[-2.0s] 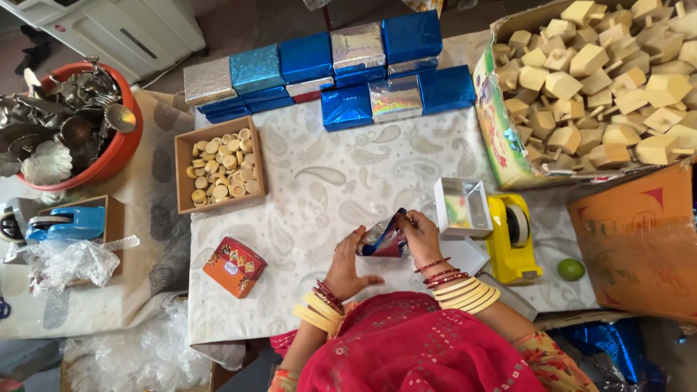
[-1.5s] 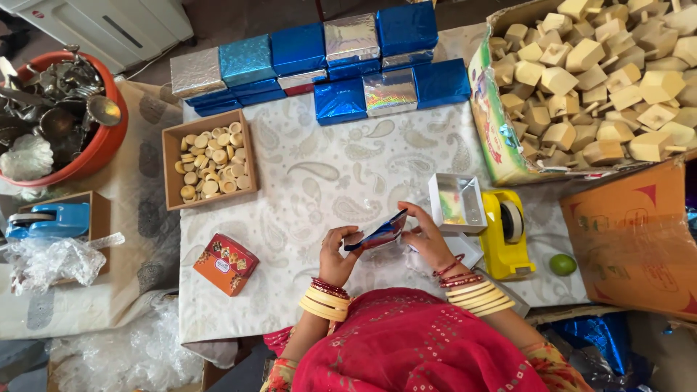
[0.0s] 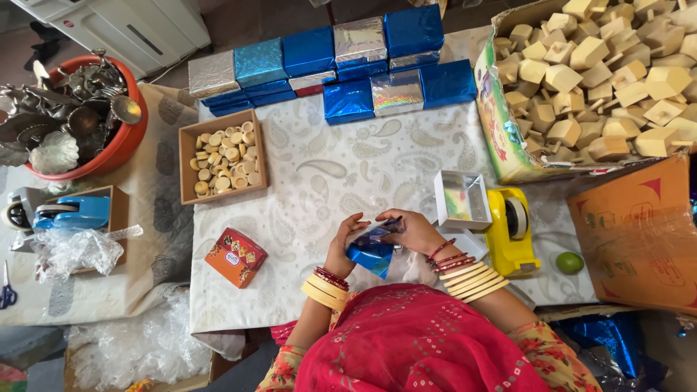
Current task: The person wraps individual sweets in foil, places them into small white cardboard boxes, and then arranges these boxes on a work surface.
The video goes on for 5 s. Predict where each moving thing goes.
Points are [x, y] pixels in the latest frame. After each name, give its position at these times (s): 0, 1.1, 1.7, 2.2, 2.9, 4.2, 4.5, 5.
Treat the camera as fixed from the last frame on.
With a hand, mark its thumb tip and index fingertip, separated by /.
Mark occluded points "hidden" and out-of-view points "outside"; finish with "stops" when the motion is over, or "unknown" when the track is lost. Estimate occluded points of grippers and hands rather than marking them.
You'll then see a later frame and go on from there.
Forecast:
left hand: [369, 247]/[361, 215] [377, 238]/[360, 220] [360, 244]/[351, 217] [328, 230]/[333, 228] [369, 243]/[364, 224] [377, 242]/[374, 227] [378, 245]/[370, 225] [363, 237]/[362, 230]
right hand: [381, 239]/[376, 220] [382, 251]/[386, 220] [386, 246]/[389, 223] [385, 247]/[383, 222] [385, 247]/[385, 220] [397, 236]/[387, 219] [388, 242]/[379, 224] [390, 243]/[384, 230]

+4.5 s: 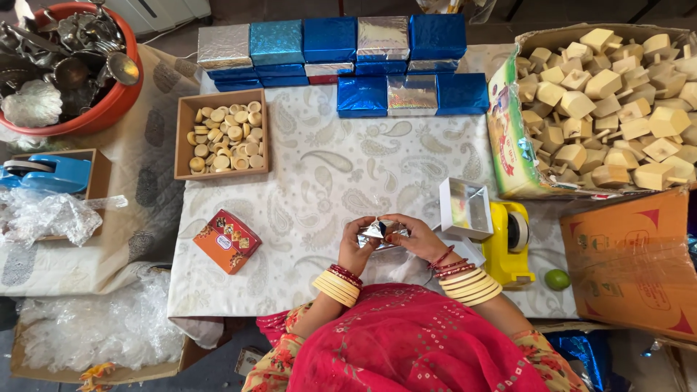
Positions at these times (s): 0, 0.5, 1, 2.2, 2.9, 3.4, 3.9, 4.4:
left hand: [377, 240]/[371, 219] [365, 231]/[365, 223] [375, 242]/[366, 221] [382, 250]/[377, 232] [375, 251]/[378, 242] [371, 251]/[381, 244] [370, 249]/[364, 217] [380, 247]/[370, 217]
right hand: [388, 238]/[380, 218] [390, 239]/[383, 226] [394, 238]/[384, 222] [394, 237]/[386, 228] [395, 248]/[385, 237] [403, 248]/[391, 246] [398, 249]/[388, 250] [407, 249]/[388, 250]

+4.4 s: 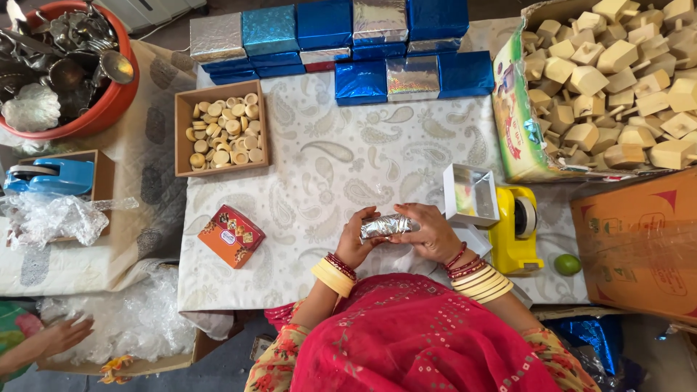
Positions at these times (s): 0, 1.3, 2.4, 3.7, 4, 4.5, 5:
small box wrapped in silver foil: [387, 228] [364, 216] [335, 209] [345, 212] [347, 207] [361, 222] [368, 221]
left hand: [384, 238]/[373, 208] [367, 226]/[351, 210] [312, 209]/[314, 206] [324, 209]/[323, 207] [326, 207]/[322, 206] [362, 230]/[346, 220] [368, 234]/[354, 221]
right hand: [412, 240]/[392, 241] [465, 231]/[472, 210] [539, 247]/[541, 242] [565, 286]/[571, 275] [530, 226]/[560, 212] [376, 224]/[385, 188] [380, 224]/[404, 181]

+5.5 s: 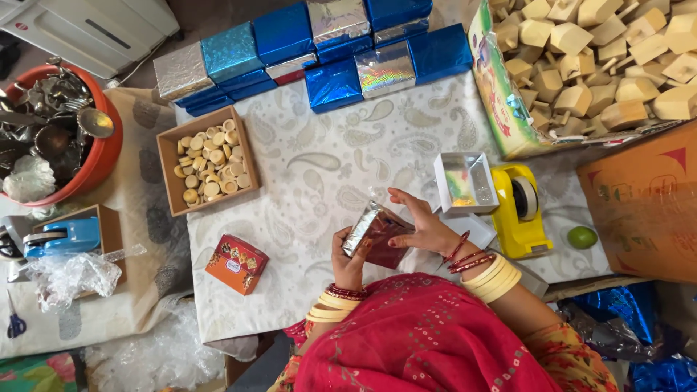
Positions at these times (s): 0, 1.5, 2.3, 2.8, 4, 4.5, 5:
small box wrapped in silver foil: [376, 234] [378, 224] [342, 198] [272, 137] [289, 104] stops
brown tray of round wooden discs: [208, 161] [208, 161] [208, 161] [208, 161] [208, 176] [220, 195] [223, 213]
left hand: [364, 244]/[354, 231] [346, 233]/[350, 222] [355, 238]/[321, 220] [352, 239]/[332, 230] [371, 241]/[346, 230] [364, 233]/[342, 217] [361, 241]/[347, 220]
right hand: [388, 243]/[389, 191] [403, 223]/[403, 199] [364, 215]/[350, 190] [293, 153]/[279, 134] [251, 205]/[242, 206] [263, 233]/[256, 230] [274, 243]/[261, 238]

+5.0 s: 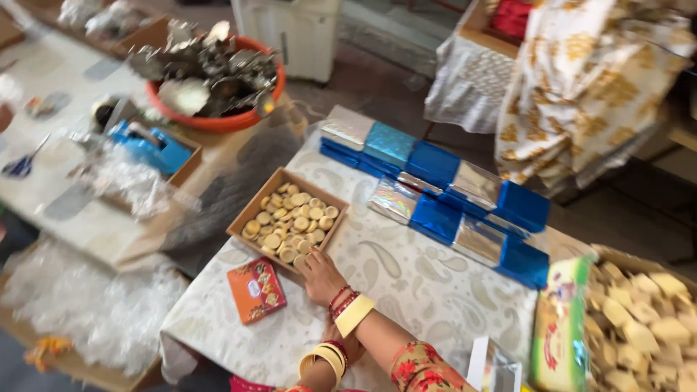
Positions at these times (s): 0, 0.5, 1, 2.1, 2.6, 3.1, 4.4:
brown tray of round wooden discs: [289, 221] [299, 210] stops
wooden spinning top: hidden hidden hidden [493, 346] [366, 320] stops
left hand: [370, 338]/[370, 311] [364, 324]/[357, 301] [360, 334]/[357, 309] [372, 333]/[364, 307] [387, 349]/[392, 317] [395, 356]/[393, 329] [366, 325]/[360, 291]
right hand: [307, 279]/[303, 266] [464, 345]/[487, 326] outside [476, 347]/[483, 332] [572, 315]/[606, 310] [577, 327]/[598, 308] [387, 342]/[369, 311]

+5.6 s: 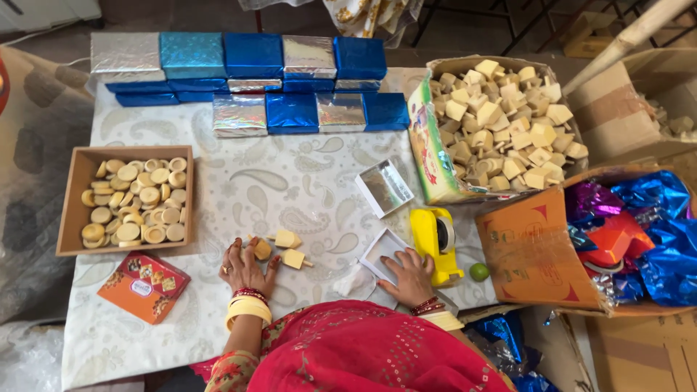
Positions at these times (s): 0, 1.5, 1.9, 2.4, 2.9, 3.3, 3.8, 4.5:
white cardboard box lid: [386, 255] [346, 230] [346, 221] [327, 229] [351, 224] [353, 272] [364, 311] [385, 272]
small white wiping cloth: [353, 281] [369, 245] [309, 255] [304, 297] [309, 272] [329, 254] [332, 242] [331, 210]
left hand: [278, 258]/[255, 239] [330, 252]/[325, 244] [295, 227]/[329, 220] [265, 241]/[294, 221] [327, 254]/[324, 226] [338, 272]/[339, 246] [347, 284]/[349, 275] [376, 320]/[375, 295]
right hand: [377, 284]/[384, 257] [383, 259]/[379, 250] [324, 286]/[314, 261] [324, 285]/[309, 281] [338, 305]/[316, 277] [362, 264]/[334, 257] [377, 279]/[334, 255] [366, 207]/[346, 209]

